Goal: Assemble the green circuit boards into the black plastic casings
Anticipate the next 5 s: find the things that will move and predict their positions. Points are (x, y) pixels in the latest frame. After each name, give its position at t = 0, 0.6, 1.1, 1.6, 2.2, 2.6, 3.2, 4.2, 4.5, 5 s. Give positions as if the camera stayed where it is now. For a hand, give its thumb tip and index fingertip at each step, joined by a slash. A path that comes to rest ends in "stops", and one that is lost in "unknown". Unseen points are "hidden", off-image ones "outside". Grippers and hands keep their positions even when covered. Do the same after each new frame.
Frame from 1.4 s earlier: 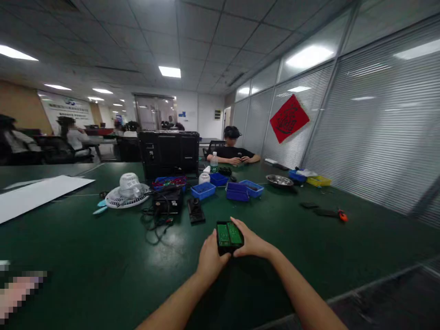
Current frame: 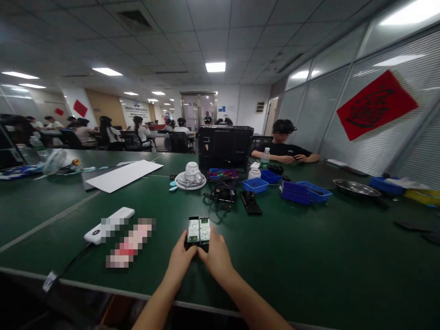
black plastic casing: (204, 236) (207, 229) (206, 232) (207, 232) (203, 228) (207, 229) (205, 228) (209, 228) (222, 226) (249, 220)
green circuit board: (204, 230) (210, 223) (207, 228) (209, 229) (211, 226) (223, 222) (247, 231) (259, 230) (290, 232) (303, 235)
black plastic casing: (193, 235) (192, 228) stops
left hand: (195, 244)/(189, 230) (191, 239)/(189, 230) (201, 224)/(210, 226) (201, 224)/(207, 228) (200, 223)/(205, 224) (200, 224)/(206, 224) (202, 225)/(208, 224) (206, 223)/(212, 222) (217, 220)/(224, 218) (241, 212)/(251, 217)
right hand: (201, 247)/(211, 226) (209, 234)/(211, 227) (211, 231)/(211, 225) (213, 216)/(210, 220) (219, 213)/(216, 217) (230, 210)/(229, 214) (251, 220)/(250, 222) (261, 240)/(264, 235) (291, 240)/(295, 240) (322, 227)/(315, 238)

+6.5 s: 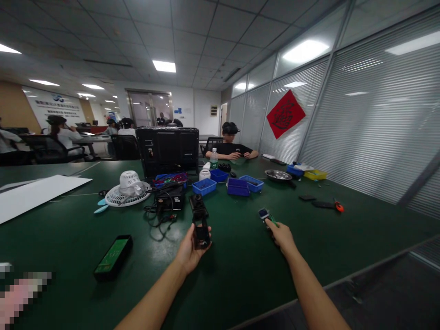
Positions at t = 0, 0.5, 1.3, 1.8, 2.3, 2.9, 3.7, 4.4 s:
black plastic casing: (201, 233) (220, 231) (244, 232) (240, 231) stops
black plastic casing: (113, 258) (113, 258) (113, 258) (113, 258) (113, 258) (153, 243) (169, 242) (174, 239)
green circuit board: (111, 256) (111, 256) (111, 256) (111, 256) (111, 256) (153, 240) (172, 238) (192, 227)
left hand: (196, 225)/(203, 226) (218, 223)/(222, 228) (243, 224)/(236, 229) (183, 262)/(182, 251) (85, 261)/(91, 259) (142, 257)/(147, 249) (167, 231)/(174, 239) (169, 228)/(176, 234)
right hand: (266, 219)/(269, 228) (270, 220)/(269, 224) (264, 226)/(272, 228) (261, 227)/(258, 223) (151, 255)/(147, 258) unknown

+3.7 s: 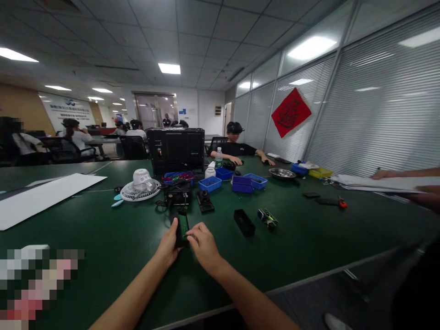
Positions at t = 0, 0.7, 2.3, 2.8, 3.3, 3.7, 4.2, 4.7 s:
black plastic casing: (180, 230) (184, 228) (212, 229) (236, 214) (239, 218) stops
green circuit board: (184, 226) (200, 217) (249, 216) (257, 218) stops
left hand: (179, 219)/(185, 226) (181, 218)/(187, 223) (221, 222)/(219, 224) (249, 213)/(238, 213) (227, 230)/(223, 226) (221, 234)/(220, 230) stops
right hand: (189, 236)/(186, 233) (209, 225)/(207, 228) (249, 224)/(246, 214) (263, 234)/(263, 222) (277, 260)/(271, 260) (273, 257)/(268, 258) (268, 253)/(265, 258) (268, 252)/(265, 257)

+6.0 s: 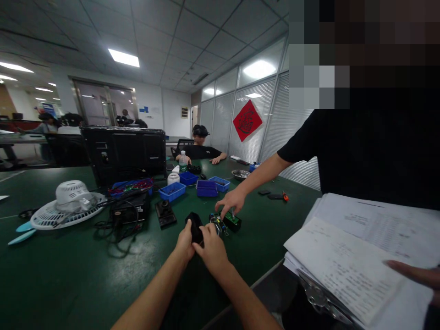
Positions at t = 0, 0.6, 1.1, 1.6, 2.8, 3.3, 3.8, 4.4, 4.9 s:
black plastic casing: (195, 229) (190, 230) (188, 231) hidden (187, 229) (189, 229) (192, 231) (195, 239) (166, 266)
green circuit board: (218, 225) (217, 220) (199, 221) (191, 223) (191, 226) (191, 227) (194, 229) (198, 237) (168, 262)
left hand: (192, 220)/(196, 224) (183, 223)/(191, 225) (181, 224)/(188, 225) unknown
right hand: (200, 238)/(203, 228) (212, 225)/(221, 226) (198, 232)/(202, 222) (195, 235)/(194, 225) (196, 237)/(189, 232) (195, 236)/(189, 239) (191, 242)/(197, 228) (199, 249)/(206, 227) (171, 283)/(175, 248)

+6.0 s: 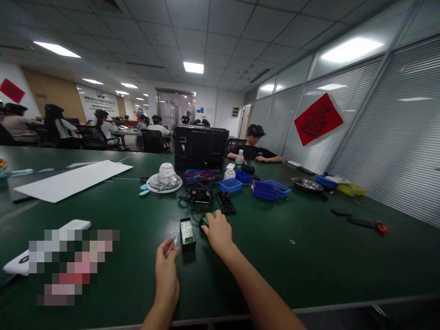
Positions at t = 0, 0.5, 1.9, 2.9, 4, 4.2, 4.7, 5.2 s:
black plastic casing: (206, 222) (215, 217) (297, 217) stops
green circuit board: (206, 219) (215, 215) (299, 213) stops
black plastic casing: (187, 235) (187, 235) (185, 229) (185, 225) (183, 224) (183, 224) (183, 224) (198, 229)
green circuit board: (187, 231) (187, 231) (187, 226) (194, 220) (218, 231) (216, 230) (242, 228) (274, 228)
left hand: (175, 247)/(171, 240) (176, 246)/(172, 243) (175, 247)/(170, 238) (185, 215)/(190, 220) (179, 215)/(183, 218) (179, 215)/(184, 218) (181, 217)/(184, 219) (198, 220)/(201, 222)
right hand: (203, 227)/(207, 218) (207, 227)/(211, 221) (184, 240)/(194, 219) (200, 229)/(197, 233) (231, 225)/(228, 224) (216, 236)/(222, 223) (243, 235)/(247, 223) (275, 235)/(282, 224)

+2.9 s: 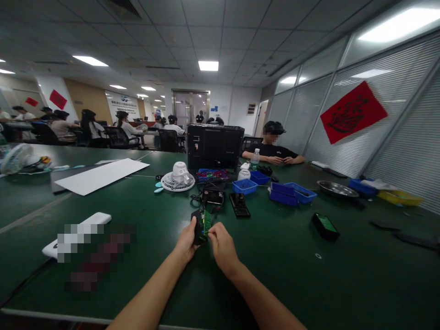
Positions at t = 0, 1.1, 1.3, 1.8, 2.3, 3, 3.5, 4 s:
black plastic casing: (197, 227) (195, 225) (195, 226) (195, 226) (210, 233) (290, 247) (286, 243) (279, 240)
green circuit board: (206, 224) (231, 237) (230, 235) (259, 236) (298, 240) (316, 243) (315, 240) (293, 234)
left hand: (197, 217)/(202, 223) (191, 216)/(195, 220) (191, 217)/(196, 220) (193, 218)/(196, 221) (211, 224)/(213, 226) (288, 236)/(293, 243) (284, 234)/(288, 238) (284, 234)/(282, 230)
right hand: (213, 234)/(209, 237) (246, 232)/(243, 230) (229, 242)/(236, 228) (260, 244)/(264, 230) (298, 249)/(307, 236) (330, 244)/(338, 244) (317, 245)/(322, 250) (297, 248)/(301, 238)

